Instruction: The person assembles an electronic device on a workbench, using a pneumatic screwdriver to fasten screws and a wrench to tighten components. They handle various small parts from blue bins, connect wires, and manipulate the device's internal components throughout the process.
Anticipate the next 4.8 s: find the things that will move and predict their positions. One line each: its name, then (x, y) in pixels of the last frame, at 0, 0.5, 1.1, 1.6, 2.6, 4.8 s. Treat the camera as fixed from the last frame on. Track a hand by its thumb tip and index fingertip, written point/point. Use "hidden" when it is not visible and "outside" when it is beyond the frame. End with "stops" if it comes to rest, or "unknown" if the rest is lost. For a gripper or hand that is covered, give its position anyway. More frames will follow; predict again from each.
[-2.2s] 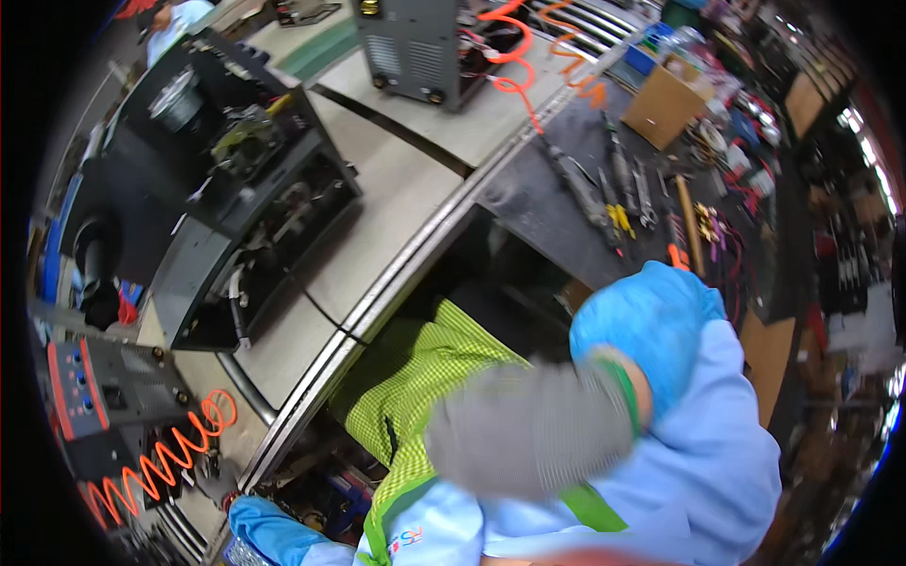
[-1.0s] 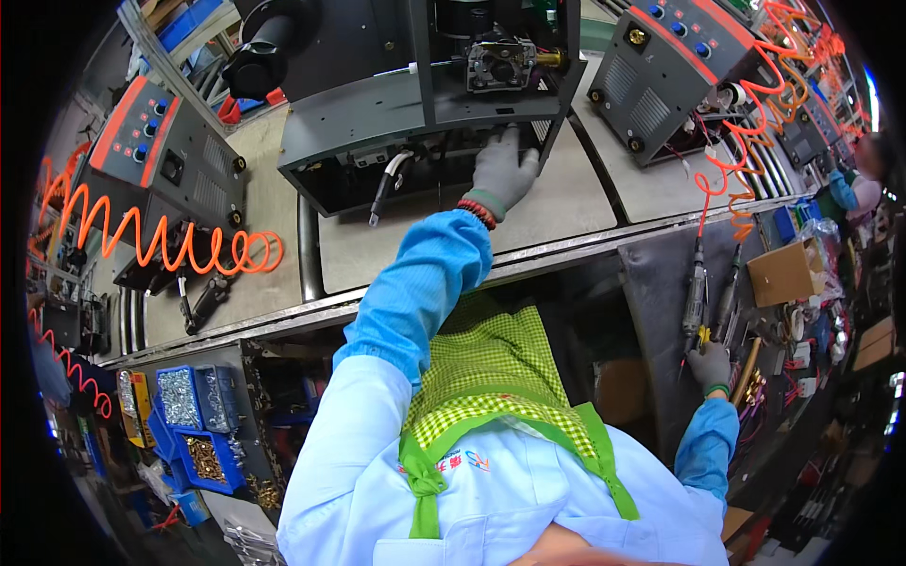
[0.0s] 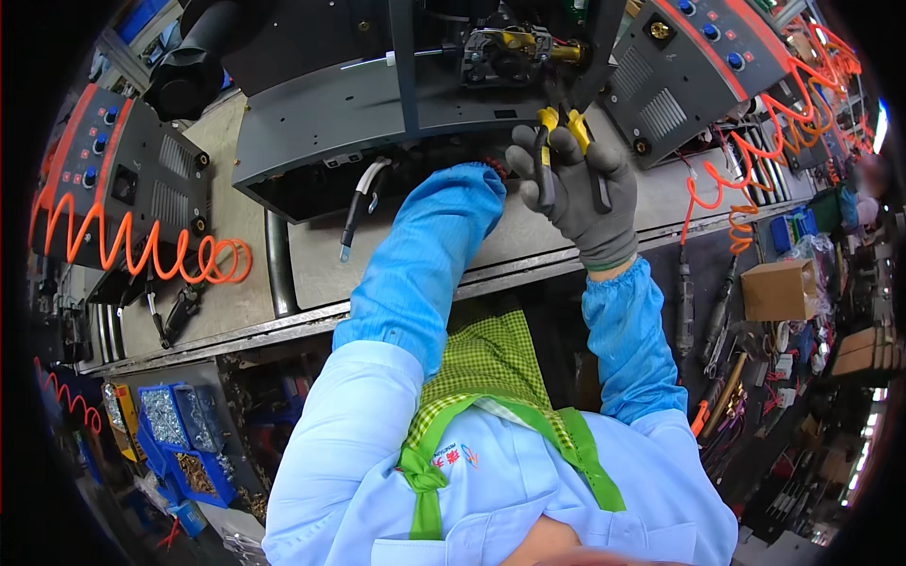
yellow-handled pliers: (563, 132) (556, 121) (550, 117) (701, 316) hidden hidden
open grey welding machine with red front panel: (396, 85) (396, 85) (396, 85) (396, 85) (425, 78) (369, 40)
right hand: (601, 147)/(561, 131) (589, 136)/(562, 127) (563, 130)/(532, 127) (679, 331)/(687, 310) (560, 94)/(553, 98) outside

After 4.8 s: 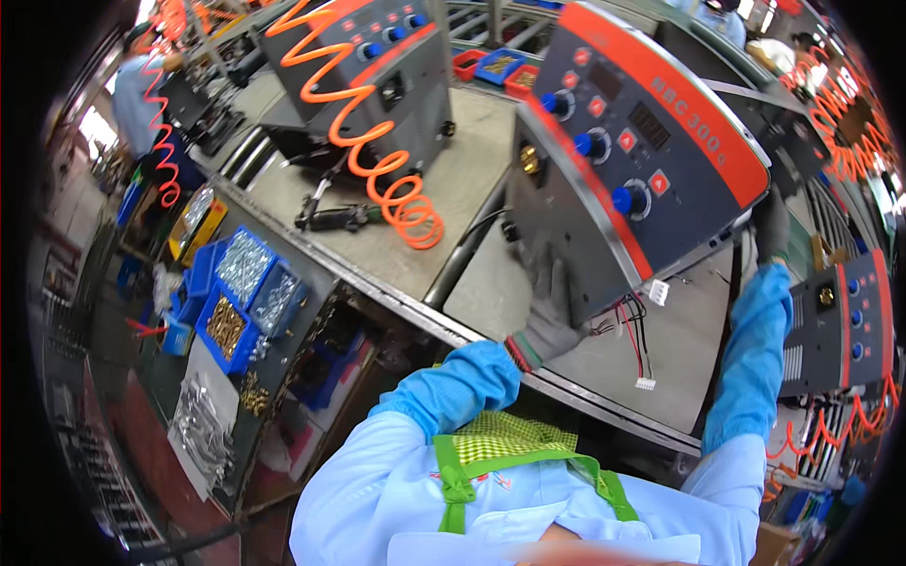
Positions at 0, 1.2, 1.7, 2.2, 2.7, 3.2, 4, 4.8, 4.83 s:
open grey welding machine with red front panel: (644, 163) (655, 217) stops
right-angle pneumatic wrench: (340, 218) (347, 216) (358, 265) (460, 402) (489, 354) (524, 343) (568, 381) (586, 370) (587, 367)
small metal nut: hidden hidden hidden hidden hidden (265, 334) (527, 314) (580, 303) (584, 299)
left hand: (590, 319)/(555, 260) (311, 226)/(318, 202) (328, 268)/(332, 250) (404, 417)/(413, 387) (264, 348)/(258, 346) (271, 337)/(265, 330) (520, 317)/(527, 304) (539, 284)/(540, 264) (540, 279)/(543, 259)
right hand: (758, 201)/(768, 181) (691, 381)/(721, 349) (500, 418)/(501, 394) (438, 435)/(439, 404) (471, 394)/(467, 376) (507, 358)/(503, 346) (550, 417)/(549, 400) (575, 386)/(568, 377) (574, 380)/(567, 371)

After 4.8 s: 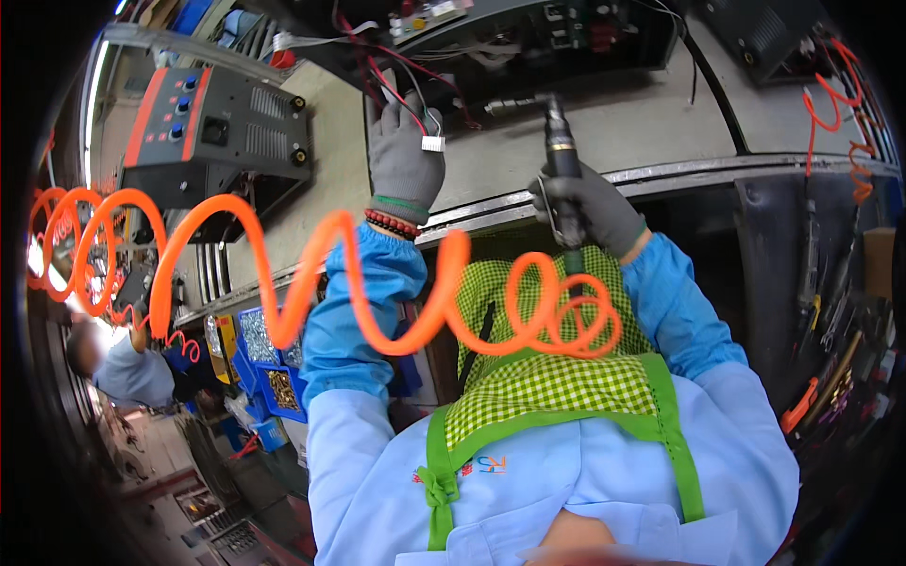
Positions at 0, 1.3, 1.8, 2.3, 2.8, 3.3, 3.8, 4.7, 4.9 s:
right-angle pneumatic wrench: (563, 167) (487, 146) (483, 144) (482, 144) (481, 149) (489, 148) (572, 240) (245, 377) (256, 370)
left hand: (438, 127)/(426, 111) (417, 85)/(412, 82) (422, 87)/(417, 81) (425, 90)/(421, 81) (432, 94)/(426, 82) (451, 160)/(445, 140) (516, 231)/(520, 173) (274, 375)/(261, 381) (280, 377)/(269, 382)
right hand: (550, 186)/(542, 184) (460, 162)/(472, 154) (459, 160)/(474, 148) (461, 158)/(477, 148) (458, 162)/(475, 151) (467, 149)/(477, 147) (544, 216)/(535, 220) (455, 164)/(461, 160) (529, 140)/(527, 122)

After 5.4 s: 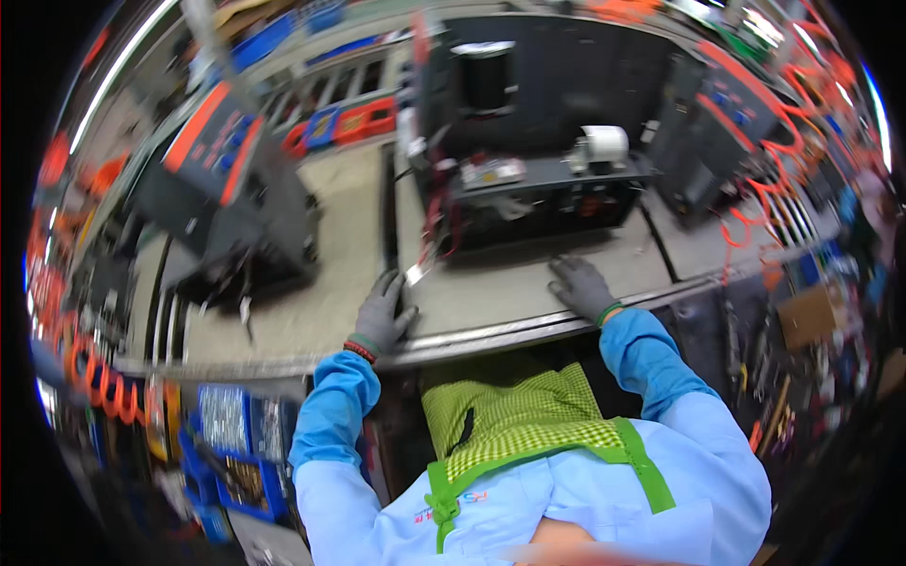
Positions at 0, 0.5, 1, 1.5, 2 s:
open grey welding machine with red front panel: (531, 134) (531, 134) (646, 122) (718, 127) (718, 127)
grey conveyor pallet board: (517, 269) (568, 247) (658, 228) (704, 194) (704, 194)
left hand: (408, 308)/(397, 275) (454, 291)/(442, 259) (555, 272)/(539, 242) (572, 225)/(561, 209) (280, 223)/(246, 234)
right hand: (557, 288)/(560, 264) (714, 330)/(737, 316) (734, 346)/(751, 349) (736, 344)/(752, 344) (729, 338)/(750, 336)

